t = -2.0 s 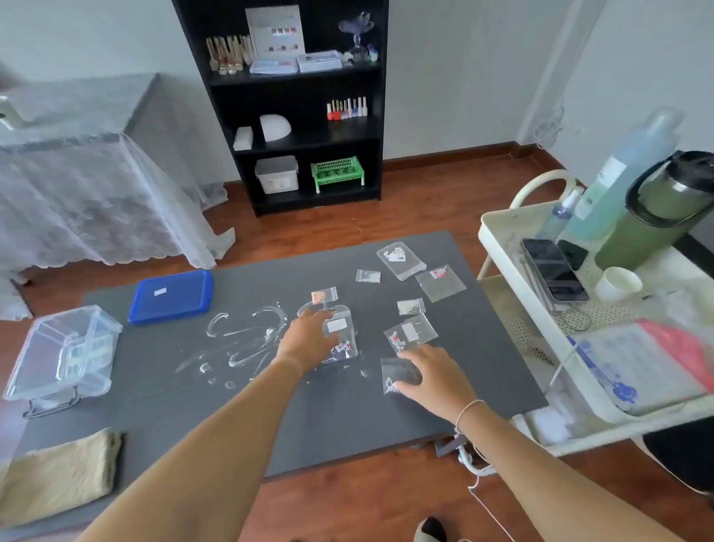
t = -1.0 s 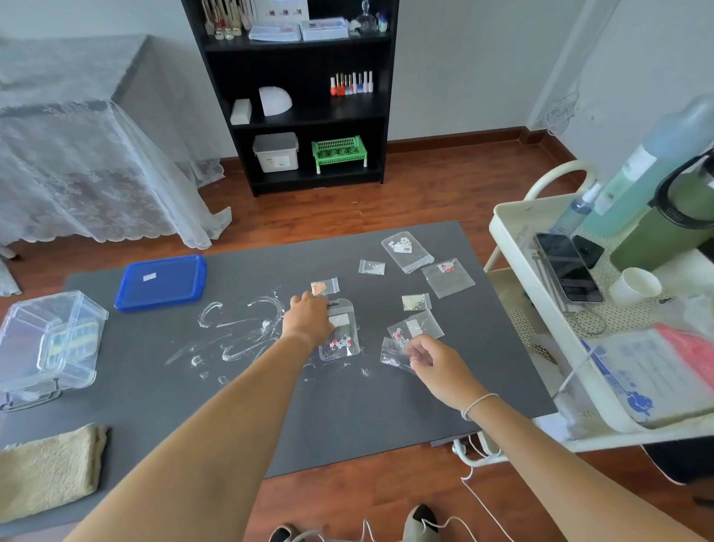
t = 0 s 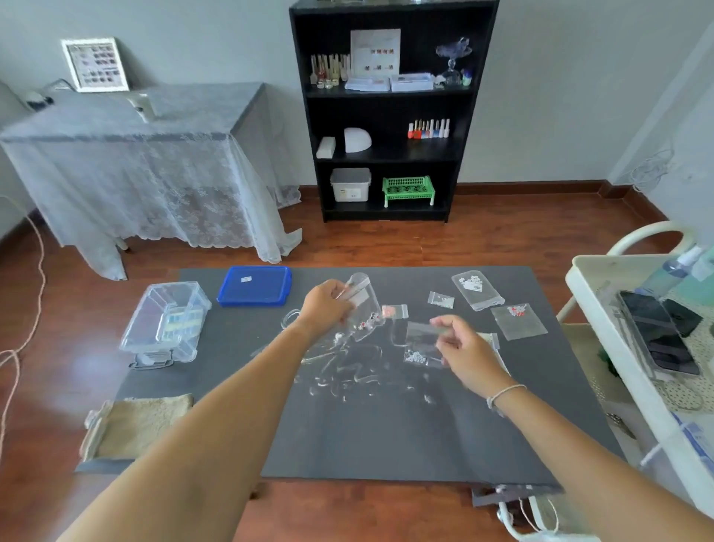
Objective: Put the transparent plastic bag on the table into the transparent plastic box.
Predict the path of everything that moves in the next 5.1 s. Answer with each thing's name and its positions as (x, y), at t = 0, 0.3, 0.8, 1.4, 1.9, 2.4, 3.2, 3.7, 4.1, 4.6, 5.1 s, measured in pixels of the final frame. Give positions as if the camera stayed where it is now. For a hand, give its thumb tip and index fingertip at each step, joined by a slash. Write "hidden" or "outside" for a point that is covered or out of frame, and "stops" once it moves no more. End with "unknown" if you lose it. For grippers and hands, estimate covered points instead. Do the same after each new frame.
clear bag with white label and red-white charms: (360, 307) (218, 291) (162, 312) hidden hidden hidden hidden hidden hidden hidden hidden
clear zip bag with silvery charms: (425, 344) (309, 306) (190, 293) hidden hidden hidden hidden hidden hidden hidden hidden
small zip bag with orange pieces: (395, 312) (395, 312) (395, 312) (395, 312) (400, 310) (404, 308) (341, 285) (166, 304) hidden hidden hidden
clear bag with white label and pink charms: (491, 352) (491, 352) (491, 352) (491, 352) (491, 352) (473, 365) (402, 312) (212, 284) (159, 285) hidden hidden
small zip bag with cream beads: (489, 340) (489, 340) (489, 340) (489, 340) (489, 340) (489, 340) (489, 340) (489, 340) (489, 340) (489, 340) (474, 336)
left hand: (350, 305)/(350, 299) (192, 281)/(197, 274) (139, 308)/(155, 294) (112, 302)/(126, 292) (288, 265)/(300, 261) (403, 308)/(410, 297) (342, 276)/(345, 278) (154, 291)/(160, 294) (128, 294)/(142, 289) (208, 260)/(219, 256) (421, 285)/(431, 287)
right hand: (444, 342)/(429, 327) (324, 296)/(324, 282) (201, 282)/(197, 269) (164, 305)/(155, 286) (365, 314)/(363, 301) (465, 363)/(498, 347) (414, 300)/(403, 297) (237, 269)/(222, 262) (177, 274)/(168, 265) (273, 284)/(265, 282) (483, 335)/(478, 331)

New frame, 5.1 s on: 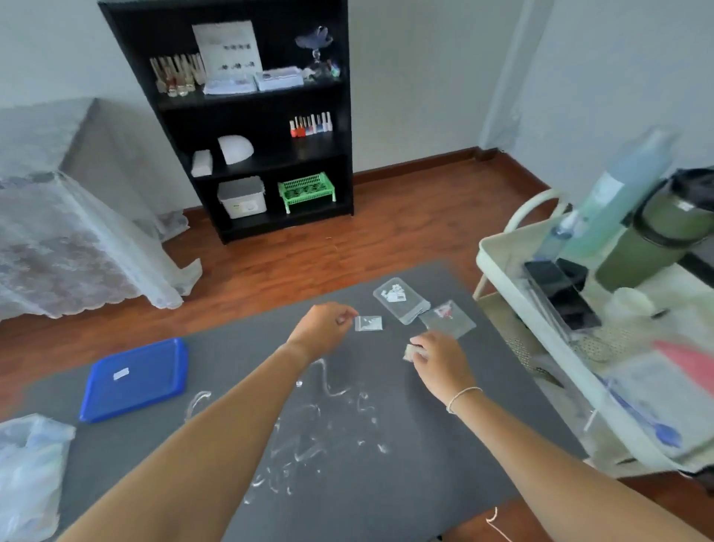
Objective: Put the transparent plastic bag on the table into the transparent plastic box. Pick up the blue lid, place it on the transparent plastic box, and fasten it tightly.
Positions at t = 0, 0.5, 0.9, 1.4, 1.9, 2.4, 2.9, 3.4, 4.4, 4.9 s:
small zip bag with white label: (368, 323) (369, 329) (390, 295) (369, 314) (346, 333) hidden hidden hidden hidden hidden
small zip bag with cream beads: (413, 352) (411, 356) (423, 351) (440, 323) (414, 315) (134, 348) hidden hidden hidden hidden
clear bag with white charms: (400, 300) (400, 300) (400, 300) (407, 310) (351, 332) (14, 405) outside hidden hidden hidden
clear bag with red charms: (447, 321) (447, 321) (447, 321) (439, 327) (415, 321) (111, 368) outside outside outside outside
blue plastic lid: (135, 378) (135, 378) (135, 378) (135, 378) (135, 378) (135, 378) (135, 378) (135, 378) (141, 376) (95, 342)
left hand: (345, 319)/(356, 317) (370, 329)/(373, 315) (399, 299)/(402, 293) (408, 307)/(420, 281) (350, 320)/(346, 316) outside outside outside outside outside
right hand: (422, 353)/(416, 349) (416, 355)/(421, 347) (431, 349)/(430, 344) (448, 328)/(438, 304) (416, 322)/(420, 316) (124, 368)/(118, 362) outside outside (140, 385)/(159, 340) (103, 316)/(94, 304)

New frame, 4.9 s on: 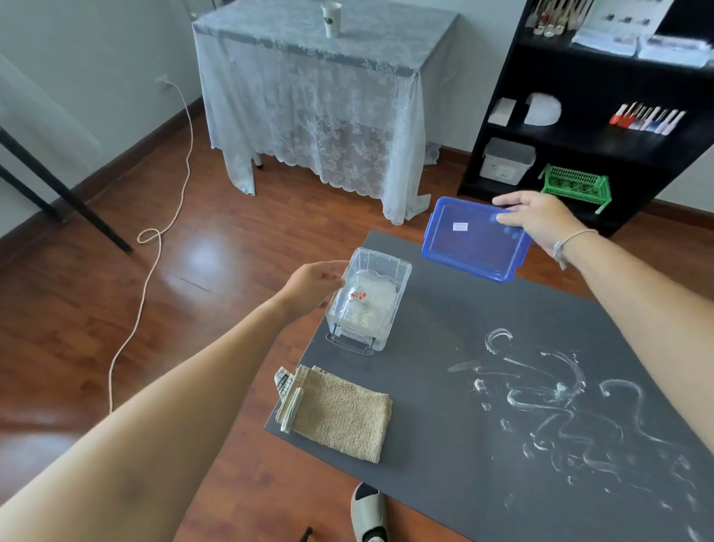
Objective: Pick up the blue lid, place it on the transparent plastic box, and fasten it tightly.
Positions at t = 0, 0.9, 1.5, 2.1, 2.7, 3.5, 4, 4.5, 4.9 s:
blue plastic lid: (476, 238) (372, 283) (370, 290) (372, 291) stops
left hand: (342, 280)/(351, 263) (329, 282)/(334, 279) (331, 303)/(335, 307) (336, 303)/(343, 294) (343, 322)/(347, 294) (338, 343)/(347, 299) (342, 332)/(348, 301) (344, 332)/(349, 301) (330, 372)/(324, 339)
right hand: (497, 221)/(491, 206) (395, 251)/(397, 244) (384, 251)/(385, 252) (386, 251)/(402, 271) (395, 258)/(390, 258) (400, 255)/(395, 258) (400, 256)/(395, 257) (400, 258)/(394, 251) (406, 352)/(409, 353)

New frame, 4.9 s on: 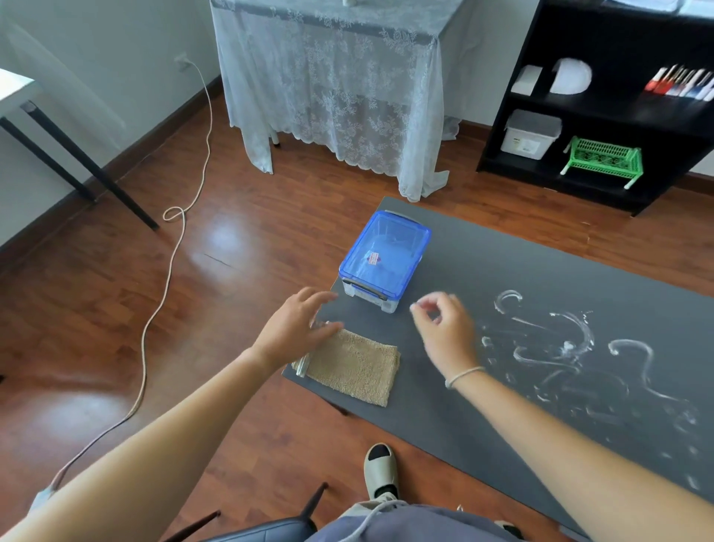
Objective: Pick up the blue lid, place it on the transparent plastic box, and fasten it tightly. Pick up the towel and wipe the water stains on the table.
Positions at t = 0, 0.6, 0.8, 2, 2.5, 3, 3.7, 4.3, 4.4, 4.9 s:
beige towel: (350, 365) (352, 363) (384, 347) (594, 390) (523, 342) (550, 304) (485, 377) (523, 476) (668, 491) (681, 471)
left hand: (341, 325)/(336, 296) (345, 338)/(338, 333) (376, 331)/(366, 327) (462, 363)/(451, 337) (425, 359)/(421, 328) (421, 356)/(420, 324) (403, 345)/(405, 321) (430, 337)/(432, 315) (443, 335)/(448, 312) (483, 331)/(487, 308)
right hand: (414, 307)/(417, 308) (392, 357)/(396, 354) (436, 345)/(444, 346) (580, 360)/(625, 355) (469, 331)/(492, 295) (510, 282)/(518, 257) (450, 374)/(440, 337) (493, 495)/(469, 450) (628, 470)/(606, 424) (645, 447)/(634, 403)

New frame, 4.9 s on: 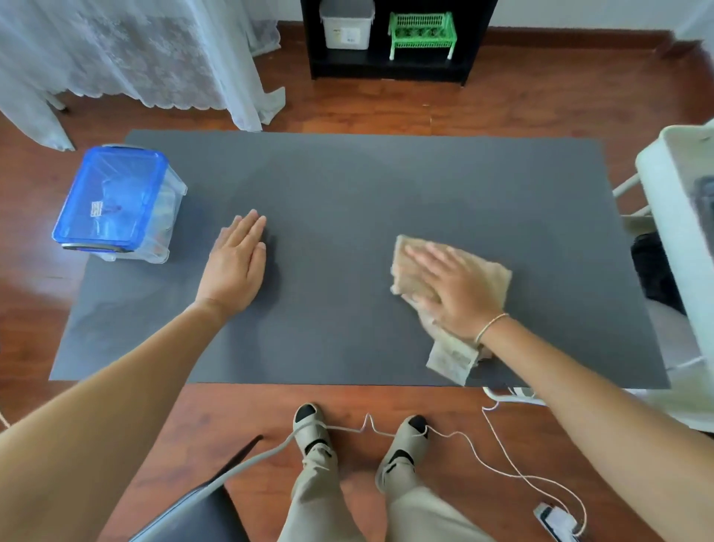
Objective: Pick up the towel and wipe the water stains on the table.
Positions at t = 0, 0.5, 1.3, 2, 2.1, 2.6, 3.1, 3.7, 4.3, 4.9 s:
beige towel: (450, 295) (587, 274) (464, 244) (498, 180) (430, 216) (362, 240) (298, 291) (188, 352) (380, 343) (486, 244)
left hand: (256, 243)/(260, 218) (325, 239)/(322, 211) (337, 244)/(329, 214) (337, 242)/(329, 213) (333, 239)/(327, 211) (200, 287)/(195, 254) (110, 316)/(115, 287) (92, 308)/(101, 280) (247, 260)/(256, 232) (304, 232)/(299, 204)
right hand: (415, 289)/(407, 255) (554, 242)/(569, 219) (443, 262)/(415, 240) (461, 159)/(473, 138) (393, 218)/(385, 191) (321, 240)/(315, 214) (252, 285)/(258, 254) (136, 382)/(128, 349) (342, 351)/(336, 314) (449, 246)/(434, 218)

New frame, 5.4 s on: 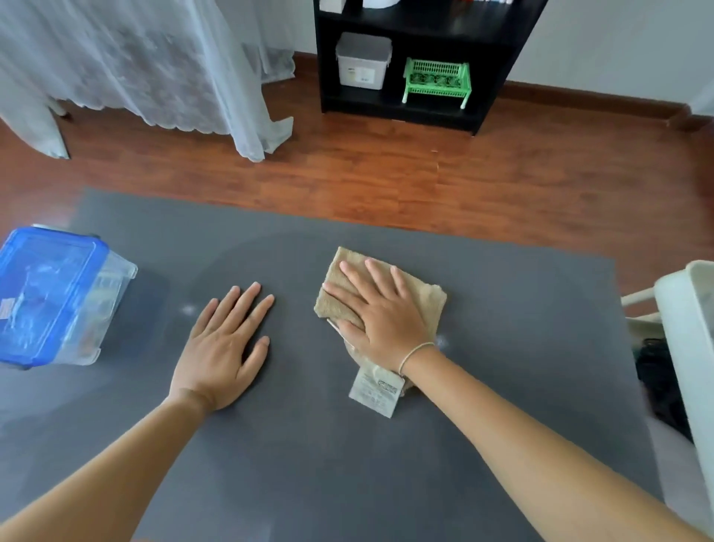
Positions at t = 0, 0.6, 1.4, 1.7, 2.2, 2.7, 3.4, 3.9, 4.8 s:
beige towel: (380, 313) (511, 293) (529, 467) (577, 537) (112, 464) (201, 424) (239, 368) (230, 299) (266, 540)
left hand: (263, 335)/(268, 295) (263, 334)/(266, 294) (265, 332)/(268, 295) (207, 380)/(221, 347) outside outside (120, 438)/(131, 381) (122, 435)/(133, 380) (117, 437)/(136, 396)
right hand: (338, 318)/(326, 285) (469, 282)/(468, 251) (486, 454)/(484, 404) (544, 492)/(591, 473) (37, 486)/(53, 429) (148, 412)/(162, 365) (208, 403)/(179, 370) (186, 328)/(167, 289) (213, 541)/(216, 486)

